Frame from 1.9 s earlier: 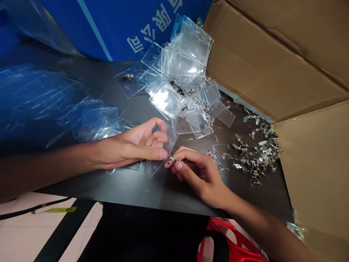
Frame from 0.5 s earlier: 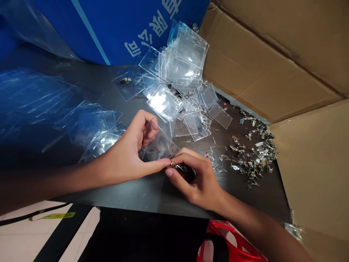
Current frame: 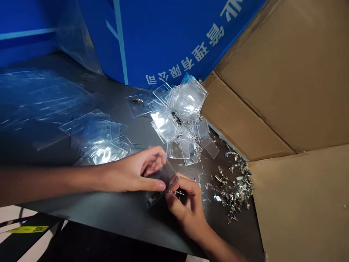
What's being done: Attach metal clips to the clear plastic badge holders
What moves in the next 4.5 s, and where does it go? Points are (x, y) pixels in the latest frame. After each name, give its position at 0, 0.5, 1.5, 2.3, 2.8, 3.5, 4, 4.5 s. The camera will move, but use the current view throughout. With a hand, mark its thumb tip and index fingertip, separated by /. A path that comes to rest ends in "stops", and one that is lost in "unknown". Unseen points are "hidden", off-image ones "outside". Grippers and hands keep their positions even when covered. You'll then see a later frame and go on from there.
clear plastic badge holder: (161, 184) (154, 180) (205, 131) (200, 128) (203, 130) stops
small metal clip: (176, 192) (173, 172) (206, 119) hidden hidden hidden hidden hidden
clear plastic badge holder: hidden hidden (146, 155) (146, 155) (146, 155) (150, 156) (160, 159) (157, 177)
small metal clip: hidden hidden hidden hidden hidden (218, 171) (210, 158) (176, 187)
left hand: (168, 189)/(161, 170) (167, 167)/(161, 172) (164, 188)/(166, 179) (159, 193)/(165, 183) (146, 166)/(150, 160) (143, 151)/(147, 157) (160, 148)/(164, 157) (155, 179)/(170, 171)
right hand: (165, 196)/(173, 203) (173, 171)/(184, 152) (204, 122)/(206, 125) (207, 116)/(206, 114) (216, 170)/(218, 169) (219, 173)/(218, 174) (212, 157)/(204, 159) (151, 191)/(159, 187)

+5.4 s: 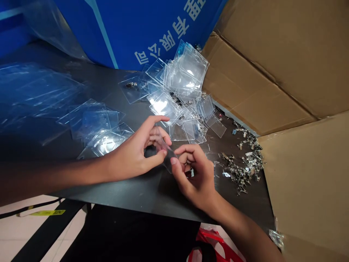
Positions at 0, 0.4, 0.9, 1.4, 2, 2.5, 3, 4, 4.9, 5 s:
clear plastic badge holder: (165, 151) (158, 149) (162, 151) (163, 152) (164, 151) (160, 153) (161, 150) (165, 161) (176, 153) (181, 154)
small metal clip: (189, 168) (185, 149) (186, 156) (184, 150) (182, 155) (177, 158) (178, 159) (181, 159) (185, 153) (191, 144)
left hand: (168, 153)/(171, 123) (165, 147)/(168, 123) (167, 149)/(171, 131) (169, 153)/(170, 132) (168, 154)/(170, 133) (168, 160)/(166, 137) (172, 159)/(165, 135) (172, 154)/(162, 149) unknown
right hand: (171, 161)/(174, 155) (181, 148)/(170, 154) (190, 143)/(181, 146) (184, 147)/(184, 146) (177, 152)/(181, 154) (173, 161)/(173, 155) (170, 167)/(172, 158) (172, 165)/(176, 156) (183, 149)/(183, 150) (188, 143)/(188, 146)

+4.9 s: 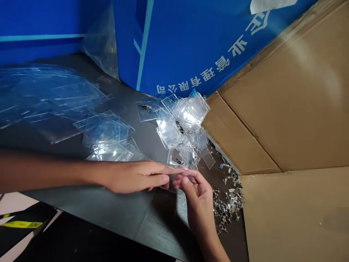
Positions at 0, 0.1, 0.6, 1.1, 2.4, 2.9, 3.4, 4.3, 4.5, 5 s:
clear plastic badge holder: (173, 177) (178, 179) (208, 136) (204, 137) stops
small metal clip: (184, 179) (190, 173) hidden hidden hidden hidden hidden hidden hidden hidden
clear plastic badge holder: hidden hidden hidden hidden (149, 161) (165, 179) (173, 172) (161, 163) (157, 168) (160, 172)
small metal clip: hidden hidden hidden hidden (186, 170) (184, 181) (190, 183) (186, 184) (184, 182) (182, 180)
right hand: (184, 176)/(181, 176) (188, 171)/(186, 173) (210, 130)/(210, 127) (213, 136)/(217, 132) (190, 169)/(181, 166) (168, 179)/(169, 174) (176, 175)/(178, 188) (197, 169)/(190, 177) (191, 168)/(186, 170) (170, 182)/(173, 179)

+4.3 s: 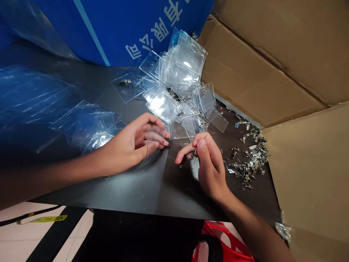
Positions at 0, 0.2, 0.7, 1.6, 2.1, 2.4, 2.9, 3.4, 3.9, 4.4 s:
clear plastic badge holder: (155, 142) (152, 148) (157, 152) (159, 155) (159, 156) (158, 157) (162, 156) (160, 154) (159, 154) (161, 158)
small metal clip: (189, 156) (187, 155) (183, 154) (172, 154) (172, 155) (174, 159) (175, 159) (175, 162) (174, 163) (180, 158)
left hand: (163, 149)/(161, 130) (163, 150)/(163, 125) (160, 151)/(161, 138) (165, 151)/(157, 142) (166, 154)/(159, 139) (165, 156)/(165, 138) (171, 161)/(167, 142) (170, 161)/(164, 140) (167, 159)/(163, 143) (167, 146)/(163, 147)
right hand: (199, 136)/(193, 148) (191, 137)/(188, 141) (170, 160)/(173, 155) (169, 160)/(171, 159) (172, 159)/(169, 153) (167, 166)/(169, 153) (164, 167)/(169, 163) (161, 172)/(165, 169) (167, 167)/(165, 170) (171, 162)/(175, 164)

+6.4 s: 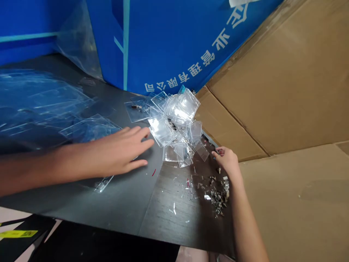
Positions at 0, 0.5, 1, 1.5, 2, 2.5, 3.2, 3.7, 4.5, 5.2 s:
clear plastic badge holder: hidden (125, 154) (157, 158) (153, 178) (156, 173) (147, 178) (150, 170) (155, 170) (160, 170) (160, 175)
small metal clip: hidden (219, 158) (194, 154) (174, 163) (173, 168) (171, 171) (173, 172) (174, 170) (171, 172) (179, 173)
left hand: (146, 161)/(146, 152) (117, 155)/(136, 145) (157, 150)/(155, 148) (167, 163)/(155, 163) (156, 162)/(156, 163) (154, 169)/(160, 163) (158, 158)/(161, 159) (164, 171)/(162, 156) (164, 171)/(155, 159) (166, 176)/(157, 162)
right hand: (212, 152)/(214, 151) (214, 159)/(217, 162) (194, 154)/(195, 157) (167, 165)/(175, 166) (169, 169)/(166, 167) (165, 174)/(161, 168) (167, 169)/(167, 162) (162, 175)/(166, 164) (169, 171)/(171, 167) (164, 180)/(169, 155)

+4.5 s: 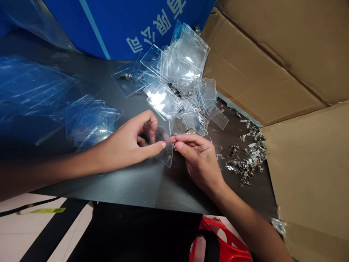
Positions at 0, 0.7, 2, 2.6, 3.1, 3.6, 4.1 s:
clear plastic badge holder: (162, 146) (162, 151) (158, 144) (161, 147) (183, 138) (211, 78) (216, 82)
small metal clip: (175, 146) (186, 145) (179, 148) (183, 138) (194, 120) (220, 82) (225, 84)
left hand: (167, 145)/(155, 134) (169, 151)/(157, 137) (168, 148)/(154, 131) (170, 135)/(164, 147) (167, 136)/(179, 136) (161, 160)/(164, 162) (159, 159)/(160, 164)
right hand: (172, 144)/(175, 139) (166, 156)/(171, 126) (173, 151)/(167, 143) (179, 140)/(185, 123) (187, 123)/(188, 118) (213, 73)/(216, 68) (216, 75)/(222, 77)

